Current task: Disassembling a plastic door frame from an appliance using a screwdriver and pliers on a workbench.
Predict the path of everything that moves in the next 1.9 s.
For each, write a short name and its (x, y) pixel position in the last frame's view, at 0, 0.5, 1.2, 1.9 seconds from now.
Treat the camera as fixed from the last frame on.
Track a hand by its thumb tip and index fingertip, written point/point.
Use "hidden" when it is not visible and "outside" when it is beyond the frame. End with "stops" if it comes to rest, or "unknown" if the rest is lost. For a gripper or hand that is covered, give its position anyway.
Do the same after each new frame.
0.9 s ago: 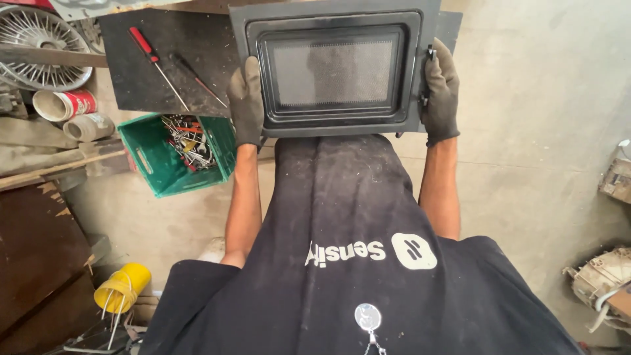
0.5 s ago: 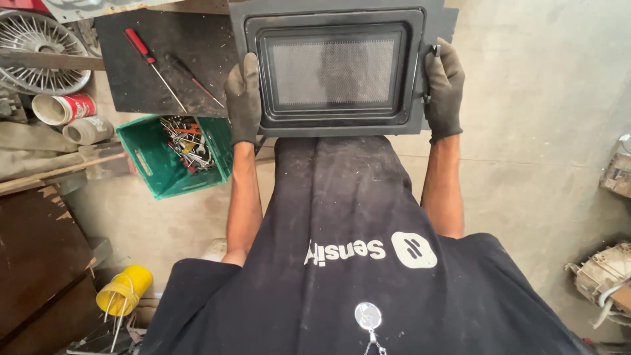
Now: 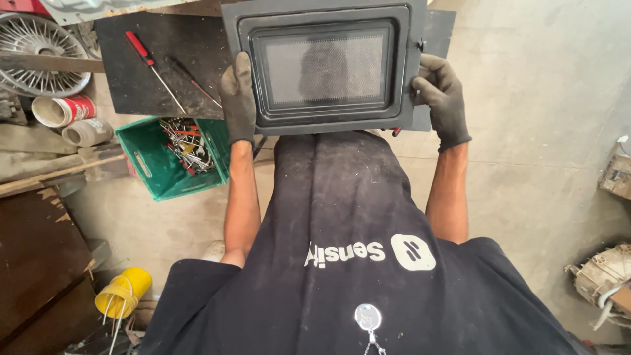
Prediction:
left hand: (241, 57)/(238, 86) (253, 63)/(252, 62) (340, 55)/(345, 43) (313, 66)/(315, 66)
right hand: (416, 82)/(417, 60) (381, 99)/(385, 74) (397, 55)/(376, 65) (332, 96)/(311, 77)

